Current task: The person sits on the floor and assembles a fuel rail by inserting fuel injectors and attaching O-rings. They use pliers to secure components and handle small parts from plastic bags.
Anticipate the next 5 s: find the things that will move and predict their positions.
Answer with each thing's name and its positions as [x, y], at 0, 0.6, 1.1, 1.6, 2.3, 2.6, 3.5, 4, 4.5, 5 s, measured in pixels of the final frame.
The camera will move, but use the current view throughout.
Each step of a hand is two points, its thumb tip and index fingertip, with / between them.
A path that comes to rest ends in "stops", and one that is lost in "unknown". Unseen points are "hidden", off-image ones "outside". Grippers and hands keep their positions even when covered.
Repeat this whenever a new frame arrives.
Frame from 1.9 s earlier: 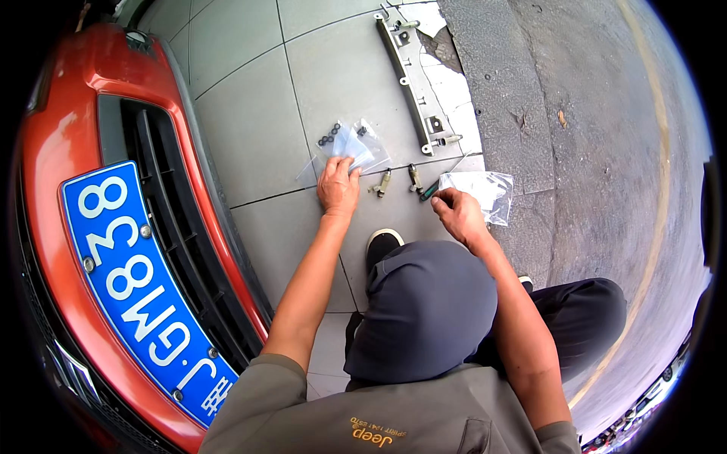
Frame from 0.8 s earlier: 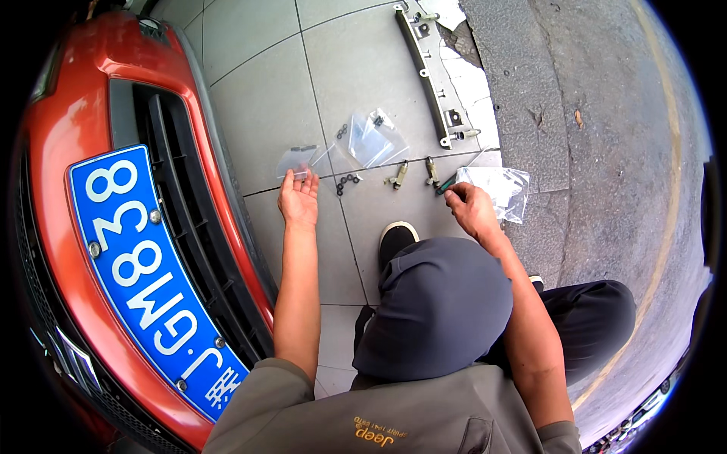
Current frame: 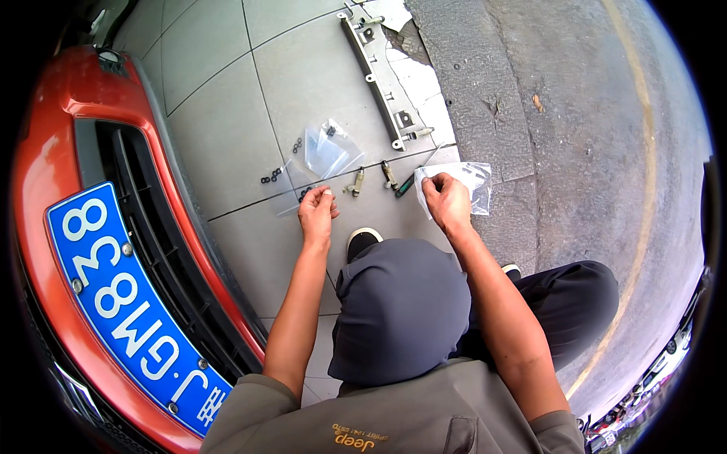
fuel injector: [358, 182] [358, 182] [363, 171] [368, 162] [373, 178] [359, 179] [357, 199] [360, 188] [376, 184] [377, 185]
left hand: [329, 189]/[328, 188] [347, 189]/[341, 181] [357, 181]/[364, 180] [364, 174]/[370, 164] [368, 181]/[369, 166] [350, 181]/[355, 168] [351, 195]/[354, 193] [358, 180]/[360, 180] [379, 179]/[373, 177] [379, 182]/[367, 173]
right hand: [426, 180]/[430, 186] [420, 187]/[423, 192] [393, 193]/[388, 190] [386, 184]/[380, 174] [387, 187]/[389, 178] [374, 194]/[378, 180] [397, 210]/[400, 201] [407, 203]/[409, 197] [406, 213]/[407, 207] [405, 214]/[405, 207]

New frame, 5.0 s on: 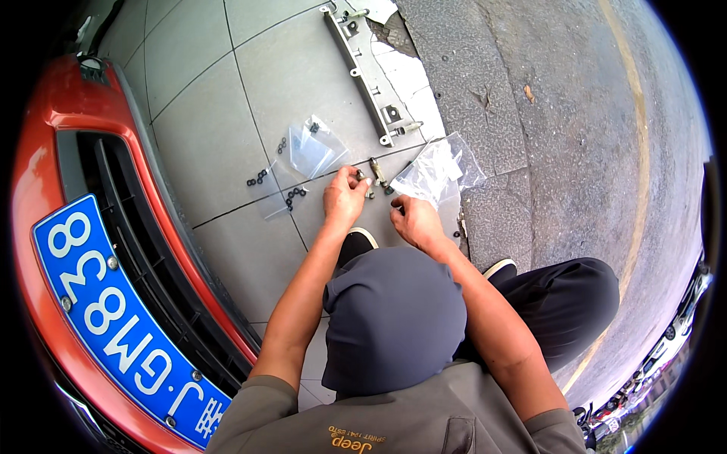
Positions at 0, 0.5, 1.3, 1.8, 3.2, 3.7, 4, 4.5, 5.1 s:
metal fuel rail: [360, 74] [360, 74] [354, 69] [349, 73] hidden [670, 107] [661, 113] [652, 137] [651, 146]
left hand: [368, 180]/[354, 172] [359, 187]/[346, 180] [375, 95]/[356, 96] [357, 103]/[361, 104] [549, 233]/[551, 187] [537, 198]/[534, 158] [531, 200]/[530, 161] [544, 204]/[531, 162] [556, 206]/[542, 169]
right hand: [395, 212]/[396, 205] [395, 212]/[395, 208] [444, 209]/[447, 197] [527, 229]/[529, 207] [639, 161]/[624, 107] [614, 126]/[597, 86] [609, 119]/[589, 89] [603, 110]/[576, 82] [600, 107]/[572, 75]

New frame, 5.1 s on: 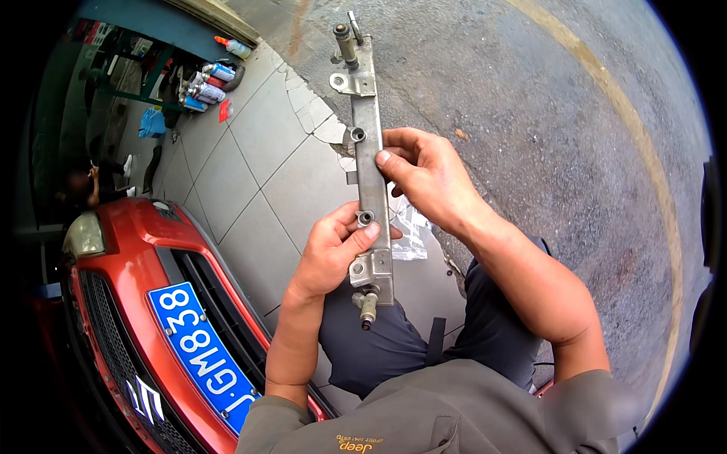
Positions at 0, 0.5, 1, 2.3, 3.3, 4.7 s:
metal fuel rail: [369, 165] [370, 165] [367, 143] [369, 161] [371, 160] [380, 168]
left hand: [376, 225]/[386, 207] [375, 219]/[380, 204] [378, 230]/[385, 210] [373, 251]/[395, 233] [382, 247]/[400, 230] [383, 263]/[392, 209]
right hand: [381, 155]/[377, 142] [382, 154]/[379, 144] [378, 154]/[376, 151] [366, 164]/[388, 155] [368, 163]/[385, 156] [396, 138]/[370, 123]

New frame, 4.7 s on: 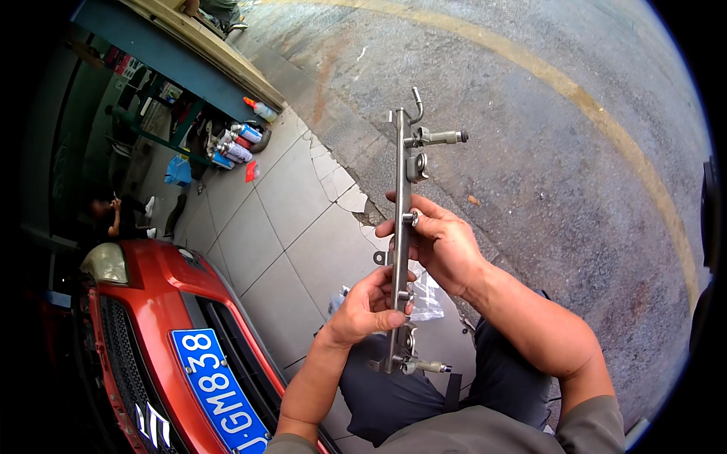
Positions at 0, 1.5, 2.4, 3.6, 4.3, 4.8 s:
left hand: [404, 319]/[411, 274] [413, 326]/[410, 278] [398, 271]/[410, 270] [411, 282]/[421, 283] [402, 274]/[412, 277] [404, 278]/[410, 272]
right hand: [414, 212]/[391, 199] [409, 215]/[384, 204] [458, 144]/[461, 120] [446, 159]/[442, 139] [445, 166]/[449, 146] [452, 164]/[456, 151]

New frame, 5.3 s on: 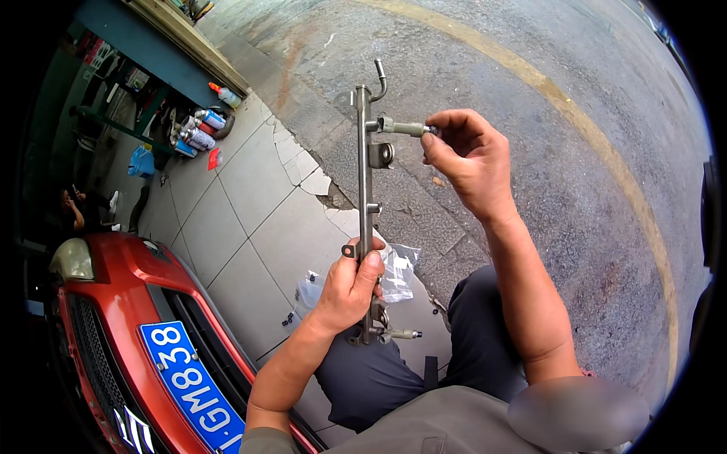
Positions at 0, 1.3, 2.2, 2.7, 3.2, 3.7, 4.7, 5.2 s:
metal fuel rail: [366, 209] [365, 204] [364, 208] [361, 222] [306, 232] [300, 222] [302, 219] [332, 231]
left hand: [375, 254]/[381, 249] [374, 249]/[379, 247] [380, 257]/[379, 249] [356, 236]/[384, 243] [291, 230]/[335, 224] [293, 232]/[335, 223] [295, 215]/[312, 215] [342, 229]/[344, 232]
right hand: [426, 138]/[428, 126] [433, 132]/[425, 123] [432, 133]/[426, 124] [441, 122]/[433, 114] [403, 253]/[404, 254] [393, 240]/[398, 237] [409, 231]/[419, 230] [429, 252]/[439, 246]

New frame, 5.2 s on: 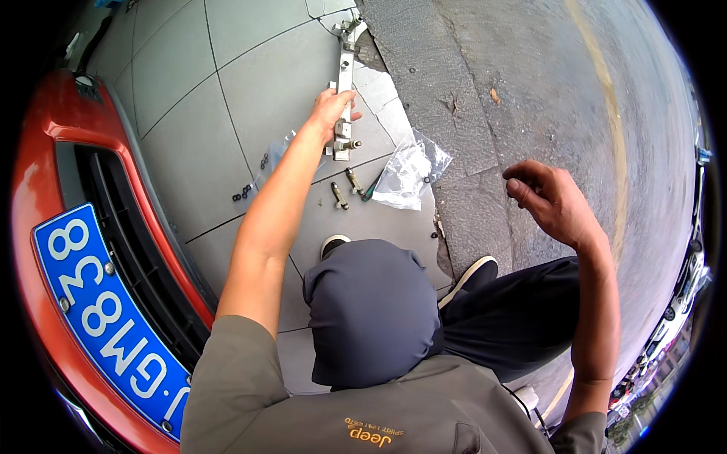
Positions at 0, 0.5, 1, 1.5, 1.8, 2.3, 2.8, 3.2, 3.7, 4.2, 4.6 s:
clear bag of thin black O-rings: [273, 162] [273, 162] [273, 162] [273, 162] [273, 162] [273, 162] [266, 175] [261, 171] [253, 168] [255, 166] [245, 157]
left hand: [355, 91]/[354, 96] [346, 100]/[329, 109] [313, 188]/[308, 186] [309, 186]/[301, 179] [297, 193]/[294, 190] [283, 203]/[280, 197] [259, 173]/[252, 178] [258, 173]/[248, 170] [248, 171]/[255, 169] [241, 163]/[247, 163] [233, 162]/[224, 159]
right hand: [511, 183]/[513, 178] [371, 198]/[372, 193] [388, 194]/[389, 195] [329, 175]/[340, 153] [335, 155]/[339, 149] [351, 165]/[360, 146] [374, 179]/[376, 176] [375, 181]/[376, 180] [373, 186]/[374, 184] stops

